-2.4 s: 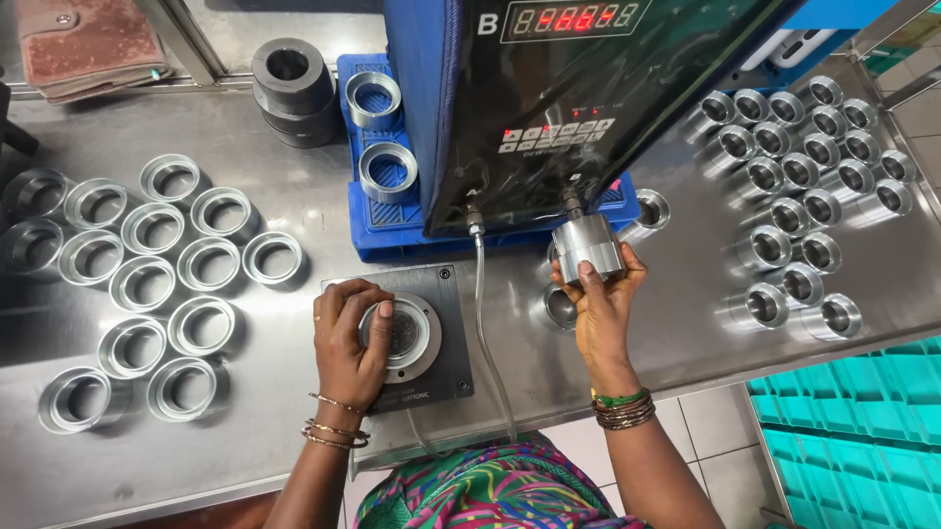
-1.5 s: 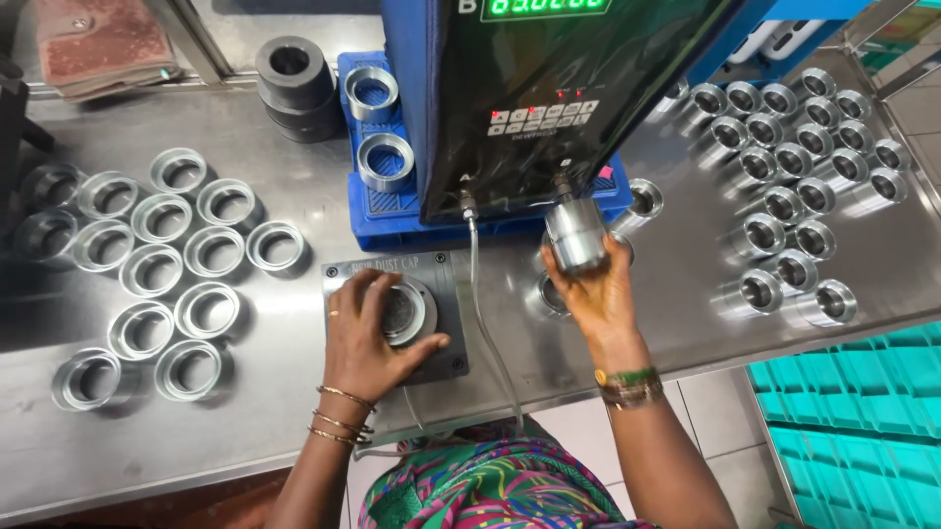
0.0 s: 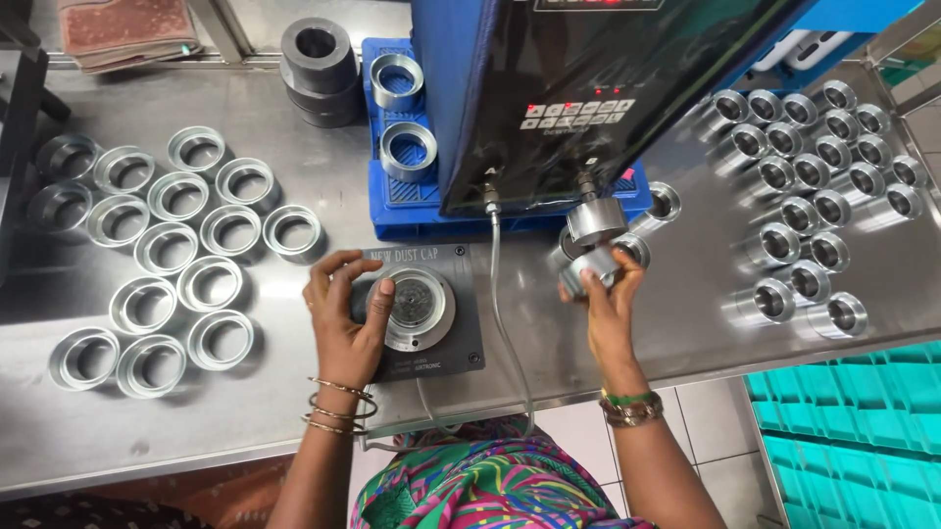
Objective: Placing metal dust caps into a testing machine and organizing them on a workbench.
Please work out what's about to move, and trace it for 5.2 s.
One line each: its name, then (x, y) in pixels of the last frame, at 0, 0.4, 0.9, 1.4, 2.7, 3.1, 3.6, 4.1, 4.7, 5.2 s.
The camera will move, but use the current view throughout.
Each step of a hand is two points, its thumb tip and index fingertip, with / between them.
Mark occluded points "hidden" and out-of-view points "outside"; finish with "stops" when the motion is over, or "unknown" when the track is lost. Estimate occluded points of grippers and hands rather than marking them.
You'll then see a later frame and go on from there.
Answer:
silver metal dust cap: (413, 301) (413, 299) (406, 297) (337, 274) (184, 343) stops
silver metal dust cap: (591, 270) (602, 240) (598, 240) (435, 303) (419, 295) (419, 298) (419, 297) (421, 306) (305, 311) (257, 300)
silver metal dust cap: hidden hidden hidden (566, 250) (596, 283) (608, 242) (601, 240) (572, 305) (406, 299) (422, 306)
left hand: (394, 284)/(379, 268) (392, 284)/(387, 278) (409, 288)/(384, 268) (403, 287)/(329, 227) (449, 321)/(432, 260) (456, 331)/(422, 265) (452, 328)/(418, 267) (455, 326)/(426, 264) (348, 319)/(307, 279) (311, 307)/(273, 280)
right hand: (579, 275)/(604, 252) (605, 232)/(629, 226) (631, 225)/(581, 223) (419, 334)/(434, 257) (585, 281)/(613, 261) (601, 243)/(635, 237) (623, 221)/(601, 217) (575, 303)/(579, 268) (375, 339)/(375, 271) (607, 289)/(640, 266)

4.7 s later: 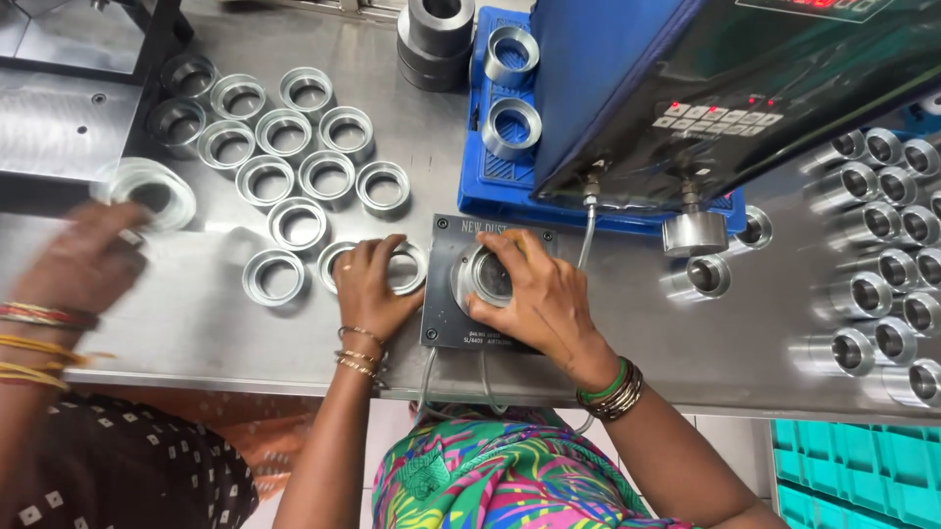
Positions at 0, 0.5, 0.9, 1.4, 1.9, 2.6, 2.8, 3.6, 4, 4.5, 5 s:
silver metal dust cap: (400, 267) (362, 248) (380, 237) (380, 237) (380, 237) (380, 237) (380, 237) (380, 237) hidden hidden hidden
silver metal dust cap: (496, 273) (502, 285) (502, 286) (505, 284) (509, 281) (521, 274) (473, 263) (321, 280) (357, 294) hidden hidden
silver metal dust cap: (706, 275) (706, 284) (678, 294) (697, 257) (692, 247) (693, 259) (680, 330) (501, 279) stops
silver metal dust cap: (751, 228) (751, 228) (751, 228) (751, 228) (751, 228) (751, 228) (751, 228) (751, 228) (720, 324) (709, 253) (702, 258)
left hand: (430, 284)/(401, 239) (400, 266)/(372, 234) (497, 266)/(494, 247) (493, 264)/(496, 256) (497, 263)/(501, 255) (546, 306)/(529, 239) (507, 289)/(471, 223) (404, 281)/(387, 244) (528, 283)/(521, 255) (518, 277)/(511, 256) (522, 278)/(514, 259)
right hand: (467, 304)/(480, 240) (677, 305)/(715, 288) (652, 298)/(688, 280) (689, 256)/(726, 251) (685, 247)/(758, 222) (728, 255)/(683, 248) (712, 309)/(685, 293) (693, 275)/(715, 263) (678, 327)/(717, 308) (677, 263)/(721, 253) (675, 271)/(715, 264)

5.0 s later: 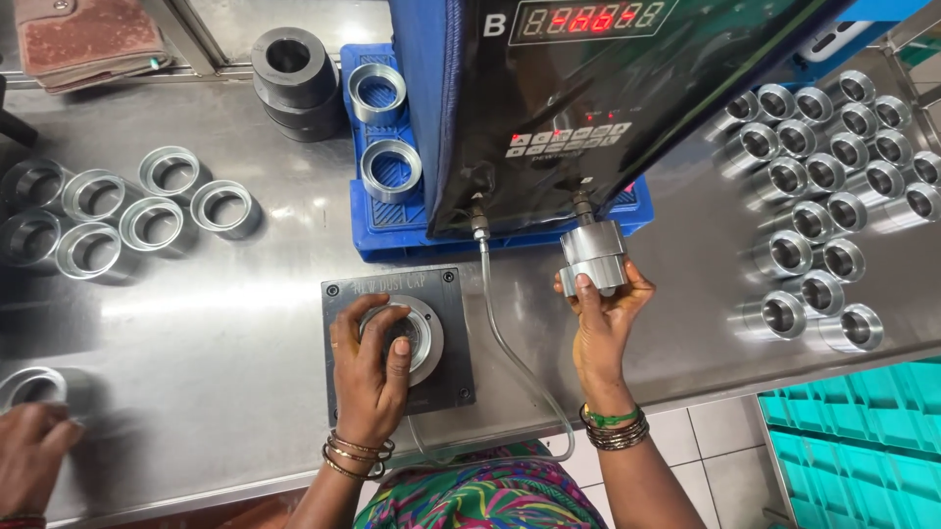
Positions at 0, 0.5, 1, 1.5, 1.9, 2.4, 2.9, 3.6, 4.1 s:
silver metal dust cap: (397, 338) (397, 339) (398, 335) (292, 335) (162, 364) (142, 358) stops
silver metal dust cap: (595, 272) (596, 259) (597, 260) (602, 275) (474, 357) (386, 355) (405, 340) (394, 339) (393, 342)
silver metal dust cap: (779, 314) (779, 314) (779, 314) (779, 314) (779, 314) (779, 314) (722, 341) (593, 266) (598, 264)
left hand: (406, 337)/(402, 311) (407, 339)/(404, 314) (439, 356)/(400, 301) (351, 338)/(291, 296) (242, 343)/(203, 317) (431, 366)/(397, 309) (434, 347)/(424, 309) (376, 334)/(381, 309) (392, 338)/(388, 307)
right hand: (583, 280)/(623, 263) (604, 261)/(608, 243) (635, 254)/(579, 245) (642, 261)/(596, 253) (480, 367)/(503, 309) (568, 304)/(586, 273) (689, 349)/(733, 332) (579, 274)/(623, 257) (633, 253)/(579, 244)

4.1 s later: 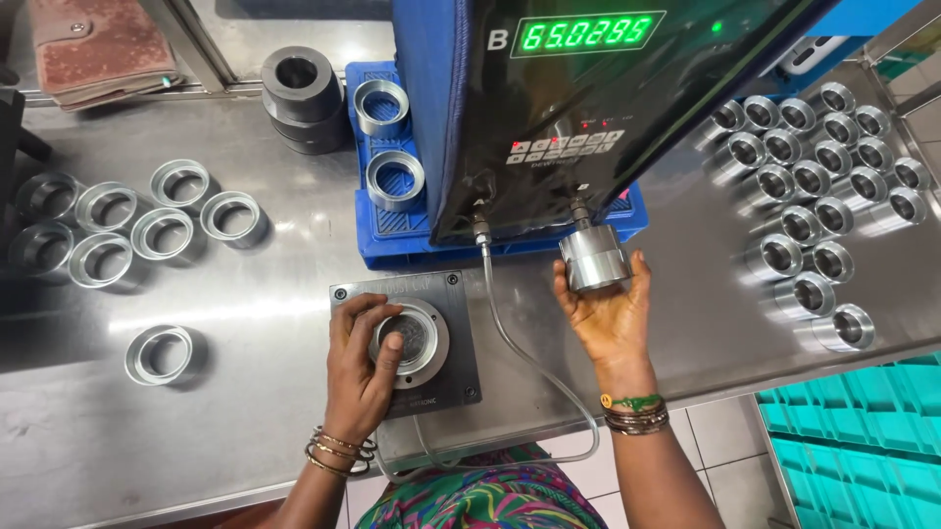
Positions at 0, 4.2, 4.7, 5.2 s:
silver metal dust cap: (597, 264) hidden hidden (380, 329)
silver metal dust cap: hidden hidden (738, 291) (657, 303)
silver metal dust cap: hidden (775, 202) (763, 247) (688, 265)
silver metal dust cap: hidden hidden (803, 241) (731, 267)
silver metal dust cap: hidden (804, 179) (783, 212) (711, 233)
silver metal dust cap: hidden (841, 201) (835, 220) (766, 246)
right hand: (630, 253)/(578, 247) (765, 214)/(788, 193) (758, 271)/(769, 230) (678, 285)/(700, 246)

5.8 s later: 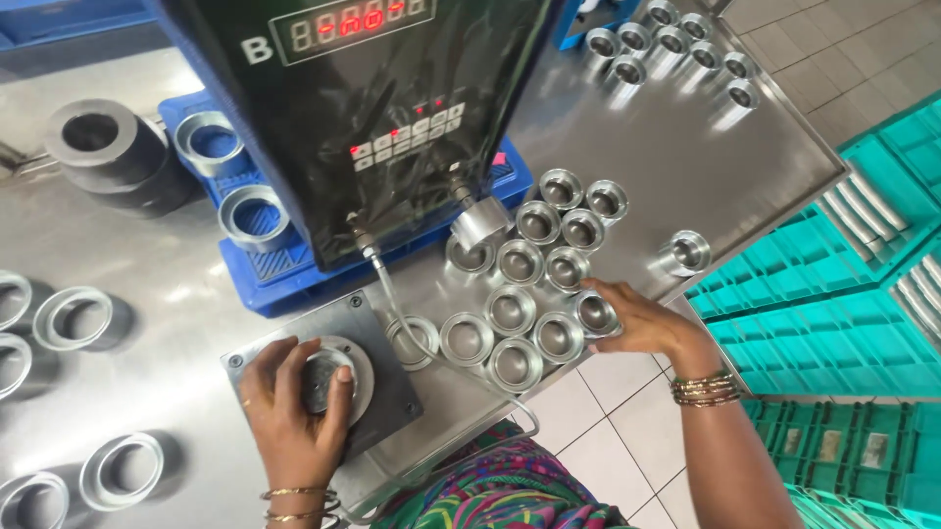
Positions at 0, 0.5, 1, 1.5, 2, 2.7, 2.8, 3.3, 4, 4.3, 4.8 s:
silver metal dust cap: (326, 379) (334, 387) (331, 389) (327, 386) (178, 436) (166, 458) stops
silver metal dust cap: (594, 312) (517, 265) (497, 240) (502, 248) (314, 394) (326, 382) (323, 387) (320, 384) (328, 386) (251, 418) (234, 469)
silver metal dust cap: (557, 336) (557, 336) (557, 336) (557, 336) (557, 336) (561, 325) (574, 307) (506, 237) (516, 290) (380, 348) (336, 362)
left hand: (344, 372)/(313, 345) (349, 375)/(318, 351) (347, 379)/(318, 354) (384, 399)/(316, 351) (243, 414)/(144, 409) (263, 395)/(227, 387) (297, 391)/(262, 380) (287, 391)/(263, 382) (383, 401)/(297, 349) (321, 399)/(212, 380) (277, 459)/(218, 437)
right hand: (587, 338)/(578, 278) (521, 271)/(531, 240) (494, 249)/(520, 218) (527, 226)/(484, 233) (304, 440)/(277, 373) (550, 352)/(546, 299) (561, 328)/(568, 285) (481, 254)/(524, 223) (532, 261)/(495, 257) (353, 402)/(354, 321) (472, 371)/(469, 314)

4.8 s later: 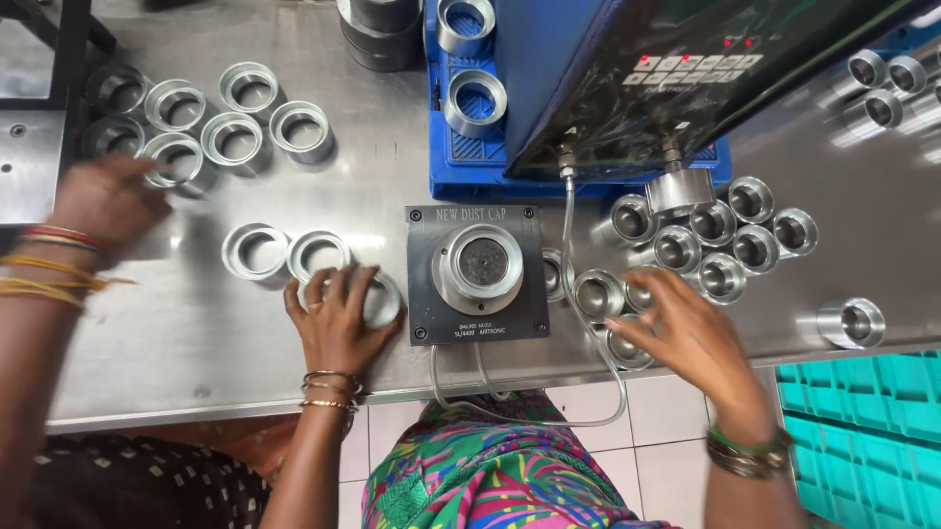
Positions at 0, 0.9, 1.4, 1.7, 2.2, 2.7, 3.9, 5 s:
silver metal dust cap: (373, 300) (342, 265) stops
silver metal dust cap: (484, 262) (488, 264) (479, 270) (481, 271) (477, 272) (478, 271) (371, 279) (284, 255)
silver metal dust cap: (626, 344) (630, 343) (624, 352) (653, 332) (679, 230) (672, 231) (483, 259) (483, 259)
silver metal dust cap: (595, 295) (595, 295) (595, 295) (595, 295) (595, 295) (595, 295) (589, 295) (685, 218)
left hand: (401, 313)/(373, 268) (515, 290)/(509, 228) (493, 266)/(483, 234) (490, 268)/(483, 238) (483, 265)/(481, 238) (485, 265)/(481, 238) (394, 304)/(378, 249) (451, 248)/(436, 223)
right hand: (608, 329)/(627, 279) (616, 372)/(624, 315) (611, 384)/(610, 321) (632, 344)/(659, 293) (655, 238)/(709, 227) (691, 226)/(676, 207) (603, 294)/(610, 274) (673, 220)/(714, 211)

